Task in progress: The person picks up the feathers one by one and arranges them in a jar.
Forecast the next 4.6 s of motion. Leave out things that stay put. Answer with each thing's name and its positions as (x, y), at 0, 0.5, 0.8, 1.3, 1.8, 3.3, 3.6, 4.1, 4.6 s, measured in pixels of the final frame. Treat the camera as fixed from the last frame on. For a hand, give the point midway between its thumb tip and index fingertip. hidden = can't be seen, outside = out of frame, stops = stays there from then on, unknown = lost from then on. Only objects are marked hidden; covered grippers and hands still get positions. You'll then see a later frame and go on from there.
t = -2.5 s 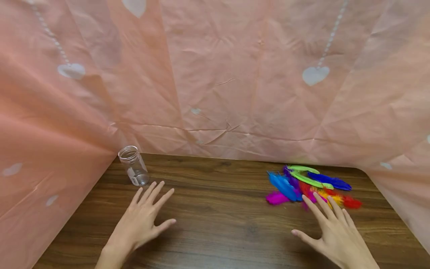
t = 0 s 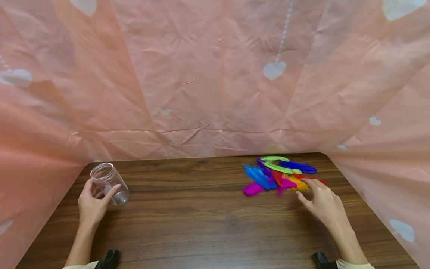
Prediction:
clear plastic jar: (110, 185) (114, 190) (118, 195) (127, 198) (137, 201) (166, 212) (170, 212) (180, 213) (188, 216)
left hand: (114, 181) (118, 188) (122, 193) (131, 195) (143, 198) (174, 210) (178, 210) (188, 212) (195, 213)
right hand: (303, 186) (305, 184) (307, 182) (309, 181) (308, 178) (305, 174) (306, 174) (308, 174) (309, 174)

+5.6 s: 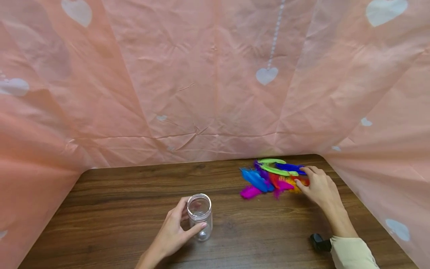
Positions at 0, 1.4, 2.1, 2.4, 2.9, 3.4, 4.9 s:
clear plastic jar: (200, 217) (217, 213) (225, 211) (227, 210) (229, 207) stops
left hand: (208, 211) (224, 208) (232, 207) (234, 205) (236, 202) stops
right hand: (302, 175) (298, 173) (297, 172) (297, 172) (297, 172) (288, 174) (270, 191)

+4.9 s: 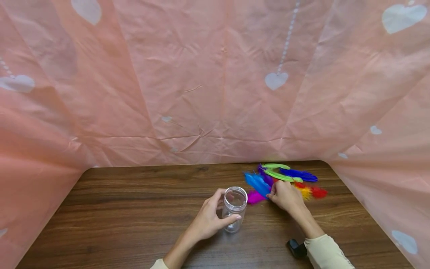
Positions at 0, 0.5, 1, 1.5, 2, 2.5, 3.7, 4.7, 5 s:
light blue feather: (258, 185) (256, 183) (263, 180) (268, 179) (273, 179) (272, 178) (267, 170) (257, 176) (251, 180)
right hand: (274, 197) (279, 191) (285, 180) (290, 171) (290, 168) (288, 166) (293, 155) (282, 161) (274, 164)

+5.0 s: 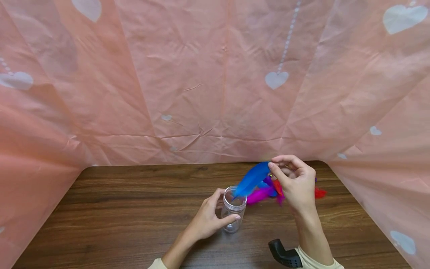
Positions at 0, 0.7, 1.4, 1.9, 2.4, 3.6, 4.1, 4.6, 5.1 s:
light blue feather: (251, 179) (241, 190) (233, 205) stops
right hand: (274, 164) (256, 172) (252, 175) (262, 171) (272, 174) (275, 184) (274, 188) (276, 189) (278, 183)

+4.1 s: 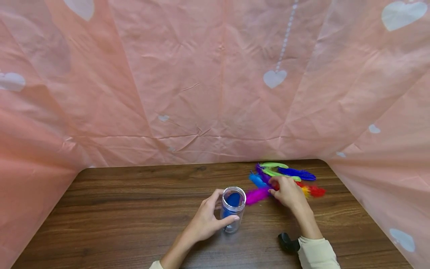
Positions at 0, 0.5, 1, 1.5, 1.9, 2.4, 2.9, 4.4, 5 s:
magenta feather: (257, 196) (258, 195) (258, 193) (260, 191) (263, 190) (267, 187) (265, 185) (265, 180) (261, 176)
right hand: (273, 187) (275, 188) (277, 183) (280, 178) (281, 177) (282, 173) (283, 170) (285, 161) (282, 158)

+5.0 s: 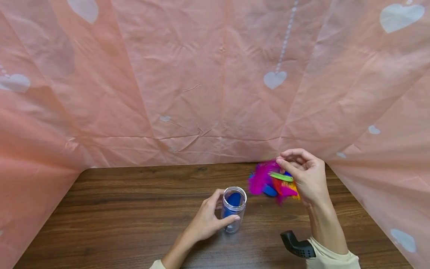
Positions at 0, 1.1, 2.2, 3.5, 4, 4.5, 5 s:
magenta feather: (261, 176) (241, 180) (229, 214) stops
right hand: (282, 158) (258, 161) (248, 179) (276, 174) (285, 172) (293, 173) (302, 175)

